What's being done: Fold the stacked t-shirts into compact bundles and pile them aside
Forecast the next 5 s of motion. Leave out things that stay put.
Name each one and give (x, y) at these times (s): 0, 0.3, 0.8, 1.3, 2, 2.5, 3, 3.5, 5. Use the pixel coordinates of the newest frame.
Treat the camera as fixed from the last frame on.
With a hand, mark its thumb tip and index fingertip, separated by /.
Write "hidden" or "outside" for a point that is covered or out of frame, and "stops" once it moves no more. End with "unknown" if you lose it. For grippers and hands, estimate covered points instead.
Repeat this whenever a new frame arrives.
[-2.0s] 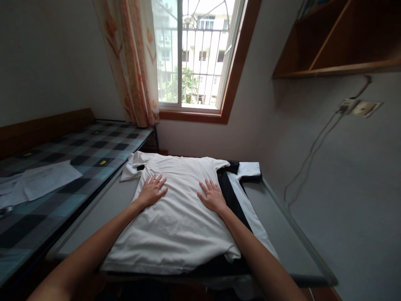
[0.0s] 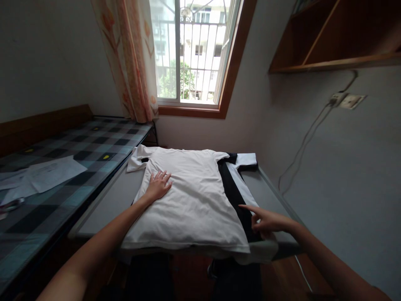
cream white t-shirt: (187, 197) (187, 197) (187, 197) (187, 197) (186, 196) (187, 198) (186, 193) (180, 187) (178, 188)
black t-shirt: (233, 194) (233, 194) (233, 194) (233, 194) (233, 194) (234, 199) (231, 200) (220, 197) (220, 199)
bluish white t-shirt: (244, 191) (244, 191) (244, 191) (244, 191) (244, 191) (238, 169) (237, 166) (231, 161) (234, 199)
left hand: (171, 183)/(171, 175) (170, 181)/(170, 174) (167, 178)/(165, 171) (152, 173)/(146, 167) (157, 176)/(149, 172) (159, 179)/(156, 171) (160, 170)/(158, 169) (160, 160)/(159, 158) (144, 172)/(135, 174)
right hand: (250, 230)/(239, 205) (232, 194)/(228, 189) (204, 172)/(204, 166) (206, 172)/(205, 166) (206, 172)/(205, 166) (207, 172)/(205, 166) (208, 171)/(206, 165) (205, 165)/(204, 160) (212, 166)/(208, 164)

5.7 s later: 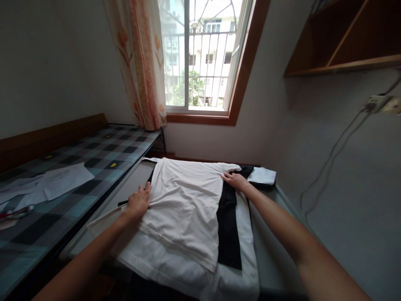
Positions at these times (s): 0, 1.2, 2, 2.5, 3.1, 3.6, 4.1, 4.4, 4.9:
cream white t-shirt: (183, 203) (164, 202) (165, 199) (193, 195) (194, 195) (187, 190) (191, 191) (191, 192) (186, 191)
black t-shirt: (227, 224) (185, 238) (188, 233) (204, 235) (201, 237) (168, 229) (169, 232) (170, 231) (176, 228)
bluish white t-shirt: (246, 234) (207, 242) (211, 238) (228, 249) (223, 257) (179, 256) (176, 256) (173, 255) (169, 254)
left hand: (147, 198)/(148, 184) (118, 189)/(123, 186) (125, 191)/(129, 183) (160, 176)/(163, 169) (145, 181)/(146, 176) (142, 158)/(144, 156) (166, 183)/(164, 174) (162, 194)/(160, 183) (141, 225)/(154, 207)
right hand: (230, 180)/(221, 176) (213, 195)/(210, 196) (220, 171)/(222, 167) (255, 183)/(259, 180) (257, 193)/(260, 190) (244, 212)/(246, 205) (248, 215)/(247, 202) (250, 219)/(249, 208) (221, 197)/(222, 189)

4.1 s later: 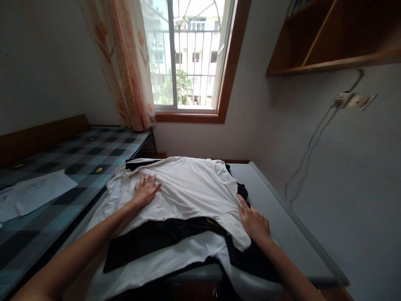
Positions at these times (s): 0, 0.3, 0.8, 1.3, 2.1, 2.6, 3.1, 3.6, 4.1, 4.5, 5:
cream white t-shirt: (185, 191) (184, 191) (179, 191) (182, 191) (180, 178) (175, 184) (173, 194) (179, 195) (184, 192) (187, 191) (188, 192)
black t-shirt: (164, 234) (164, 233) (171, 230) (171, 230) (178, 203) (172, 213) (163, 233) (164, 235) (173, 231) (179, 228) (179, 230)
bluish white t-shirt: (172, 258) (169, 258) (165, 257) (165, 255) (172, 217) (160, 230) (150, 257) (151, 259) (163, 255) (167, 251) (171, 252)
left hand: (159, 185)/(155, 176) (155, 196)/(152, 185) (133, 231)/(147, 211) (128, 234)/(135, 221) (136, 186)/(141, 186) (117, 208)/(126, 206) unknown
right hand: (240, 209)/(239, 196) (242, 213)/(241, 202) (214, 194)/(214, 186) (214, 192)/(214, 185) (211, 180)/(212, 175) (209, 190)/(211, 181) (207, 207)/(210, 194) (225, 183)/(234, 181) (227, 179)/(229, 180) (231, 179)/(233, 179) (232, 180)/(234, 177)

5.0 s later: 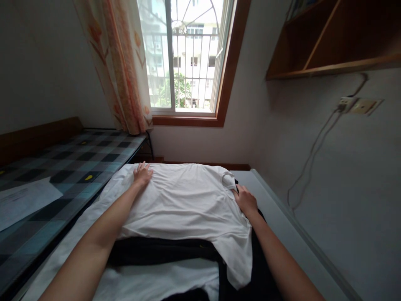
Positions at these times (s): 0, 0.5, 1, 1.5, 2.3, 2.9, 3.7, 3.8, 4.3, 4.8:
cream white t-shirt: (186, 203) (186, 204) (185, 203) (181, 202) (182, 200) (178, 200) stops
bluish white t-shirt: (166, 278) (165, 279) (168, 276) (166, 274) (168, 269) stops
left hand: (152, 170)/(150, 165) (158, 184)/(158, 183) (156, 189)/(155, 183) (153, 192)/(153, 184) stops
right hand: (233, 190)/(235, 186) (228, 190)/(226, 184) (212, 193)/(214, 185) (213, 192)/(218, 183) (220, 194)/(219, 187) (220, 195)/(220, 187) (207, 200)/(207, 190) stops

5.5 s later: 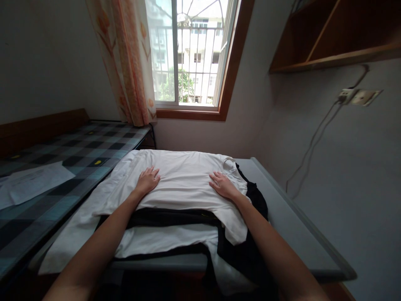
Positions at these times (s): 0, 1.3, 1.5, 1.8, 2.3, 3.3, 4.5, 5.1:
left hand: (159, 176)/(158, 170) (161, 177)/(162, 172) (162, 177)/(162, 172) (162, 177)/(162, 172) (162, 177)/(162, 172) (162, 177)/(162, 172) (168, 178)/(168, 172) (214, 221)/(223, 212)
right hand: (210, 183)/(209, 175) (210, 183)/(209, 176) (210, 183)/(209, 176) (233, 170)/(233, 173) (235, 176)/(236, 177) (238, 176)/(241, 177) (238, 185)/(236, 175) (241, 186)/(237, 178)

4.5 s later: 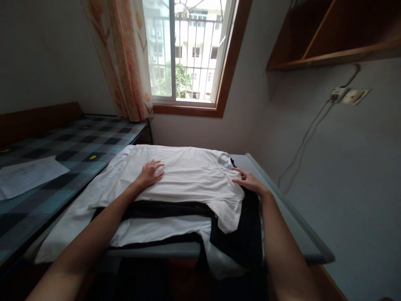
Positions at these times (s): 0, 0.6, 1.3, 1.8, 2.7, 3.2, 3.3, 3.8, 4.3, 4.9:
left hand: (164, 172)/(165, 166) (208, 213)/(217, 204) (211, 199)/(212, 202) (209, 201)/(218, 194) (210, 188)/(207, 175) (209, 185)/(208, 185) (210, 184)/(207, 184) (201, 172)/(198, 169) (201, 179)/(203, 178) (200, 179)/(199, 176)
right hand: (232, 179)/(231, 169) (235, 179)/(231, 172) (232, 179)/(230, 172) (240, 188)/(239, 187) (231, 177)/(230, 177) (220, 182)/(221, 182) (221, 178)/(222, 179) (225, 174)/(224, 173) (216, 174)/(216, 175) (226, 178)/(230, 183)

